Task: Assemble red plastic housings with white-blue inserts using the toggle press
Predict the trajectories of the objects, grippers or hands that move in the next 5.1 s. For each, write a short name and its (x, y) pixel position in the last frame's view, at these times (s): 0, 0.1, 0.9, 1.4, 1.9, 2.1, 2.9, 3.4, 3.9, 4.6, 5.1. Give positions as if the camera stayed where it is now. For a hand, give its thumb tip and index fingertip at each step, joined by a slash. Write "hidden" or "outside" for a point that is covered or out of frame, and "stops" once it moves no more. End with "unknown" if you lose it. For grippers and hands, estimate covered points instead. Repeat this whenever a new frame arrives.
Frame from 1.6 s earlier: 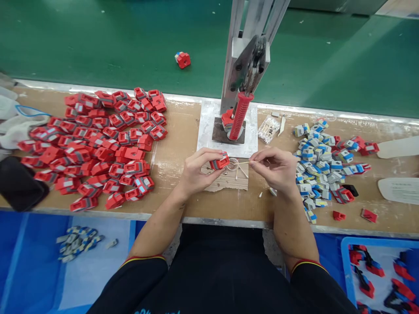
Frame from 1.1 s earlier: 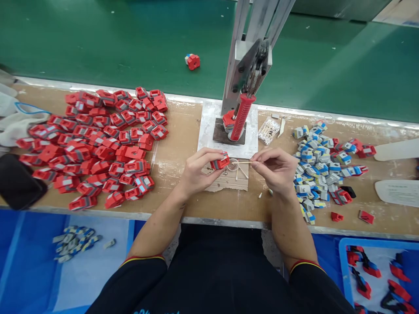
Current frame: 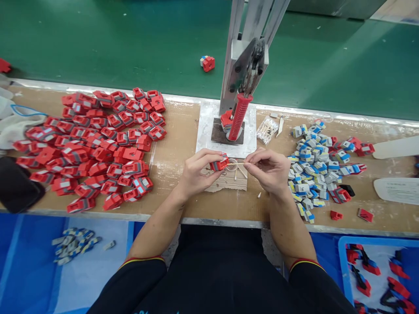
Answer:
red plastic housing: (219, 164) (219, 164) (221, 165) (221, 167) (220, 166) (221, 168) (219, 166) (211, 155) (224, 164) (221, 166) (220, 160)
white-blue insert: hidden hidden hidden hidden hidden hidden hidden hidden (274, 169) (247, 171) (230, 169)
left hand: (225, 169)/(225, 161) (225, 169)/(225, 161) (227, 172)/(227, 162) (227, 173)/(228, 164) (225, 172)/(227, 162) (225, 173)/(227, 163) (222, 179)/(218, 161) (218, 168)/(211, 148) (228, 176)/(229, 154) (230, 175)/(230, 160) (220, 169)/(229, 163)
right hand: (242, 163)/(247, 166) (240, 164)/(245, 167) (237, 166)/(241, 169) (237, 168)/(242, 171) (242, 165)/(247, 168) (243, 163)/(247, 168) (272, 159)/(272, 153) (289, 159)/(282, 155) (271, 179)/(274, 165) (235, 181)/(247, 161) (215, 176)/(232, 167)

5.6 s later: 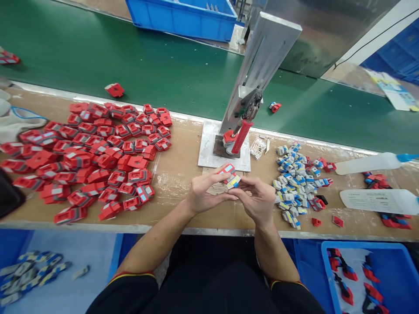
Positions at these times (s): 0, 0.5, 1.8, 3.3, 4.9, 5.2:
red plastic housing: (227, 172) (239, 190) (221, 154) (207, 98) (230, 136) (231, 137)
white-blue insert: (233, 181) (240, 202) hidden (200, 106) hidden hidden
red housing with white-blue insert: (228, 138) (228, 138) (228, 138) (282, 152) hidden (282, 127)
red toggle press lever: (241, 137) (241, 137) (314, 11) (291, 20) (269, 148) (258, 157)
left hand: (236, 200)/(233, 176) (240, 209)/(238, 188) (215, 164)/(222, 155) (197, 102)/(195, 99) (233, 144)/(234, 133) (232, 145)/(235, 132)
right hand: (229, 189)/(235, 182) (260, 180)/(226, 185) unknown

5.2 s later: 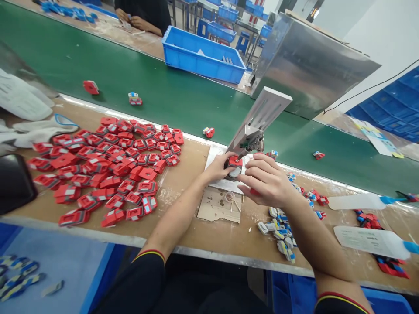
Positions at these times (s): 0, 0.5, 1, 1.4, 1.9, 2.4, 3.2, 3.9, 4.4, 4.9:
cotton swab: hidden hidden hidden hidden hidden (233, 200) (245, 194) (239, 193) (241, 193) (232, 196)
red toggle press lever: (257, 183) (248, 168) (242, 160) (244, 164) stops
red plastic housing: hidden hidden hidden hidden (205, 165) (215, 179) (223, 190) (225, 195) (224, 194) (221, 188)
left hand: (233, 168)/(238, 157) (230, 171)/(239, 158) (226, 169)/(232, 156) (176, 166)/(179, 160) (209, 172)/(205, 158) (220, 187)/(214, 173) (230, 197)/(226, 187) (231, 203)/(229, 192) (230, 200)/(228, 191) (226, 194)/(225, 187)
right hand: (238, 182)/(238, 184) (223, 187)/(233, 187) (218, 172)/(221, 177) (261, 190)/(258, 199) (239, 206)/(240, 196) (234, 201)/(232, 202) (252, 194)/(252, 197) (242, 194)/(244, 198) (247, 194)/(249, 197) (232, 196)/(233, 199)

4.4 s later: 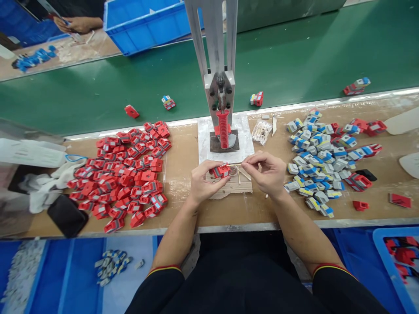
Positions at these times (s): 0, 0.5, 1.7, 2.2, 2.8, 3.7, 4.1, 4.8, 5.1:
red plastic housing: (220, 171) (216, 166) (218, 168) (215, 166) (215, 167) (215, 165) (214, 163) (216, 169) (219, 178)
white-blue insert: hidden hidden hidden hidden hidden (236, 168) (224, 173) (223, 180) (224, 191)
left hand: (229, 174)/(223, 166) (224, 170)/(219, 163) (226, 170)/(222, 164) (224, 170)/(220, 163) (223, 173)/(216, 161) (222, 172)/(218, 160) (222, 183)/(218, 159) (225, 194)/(214, 166) (225, 203)/(218, 175)
right hand: (242, 162)/(247, 166) (234, 169)/(236, 171) (235, 165)/(241, 168) (233, 173)/(234, 173) (293, 170)/(283, 164) (238, 171)/(231, 162) (226, 173)/(225, 170) (225, 183)/(227, 179) (227, 194)/(218, 164)

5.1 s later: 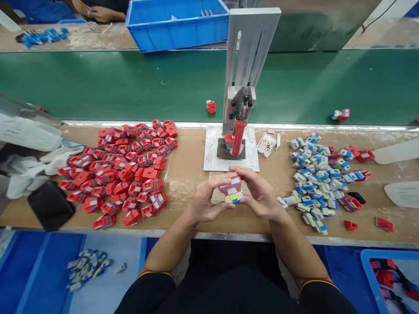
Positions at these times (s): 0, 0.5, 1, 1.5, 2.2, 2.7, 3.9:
red plastic housing: (228, 139) (228, 139) (228, 139) (228, 139) (262, 139) (283, 118) hidden
white-blue insert: hidden hidden hidden hidden (260, 148) (278, 128) hidden
red toggle press lever: (238, 139) (238, 139) (239, 143) outside outside outside (286, 23)
red plastic housing: (230, 184) (225, 178) hidden hidden (205, 131) (203, 114) (232, 138)
white-blue insert: (234, 197) (229, 191) hidden hidden (209, 141) (207, 123) hidden
left hand: (233, 210)/(231, 181) (226, 198)/(223, 165) (214, 152)/(230, 138) (216, 151)/(232, 137) (211, 142)/(210, 127) (206, 127)/(201, 109) (232, 145)/(234, 134)
right hand: (236, 201)/(230, 170) (241, 192)/(239, 171) (255, 175)/(242, 162) (289, 70)/(269, 82) (263, 146)/(255, 142) (281, 121)/(276, 116) outside

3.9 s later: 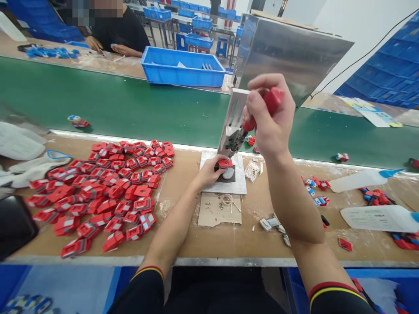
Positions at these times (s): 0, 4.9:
red toggle press lever: (265, 106) (231, 165)
left hand: (224, 169)/(227, 160) (160, 153)/(160, 147)
right hand: (250, 93)/(242, 89) (272, 186)/(259, 189)

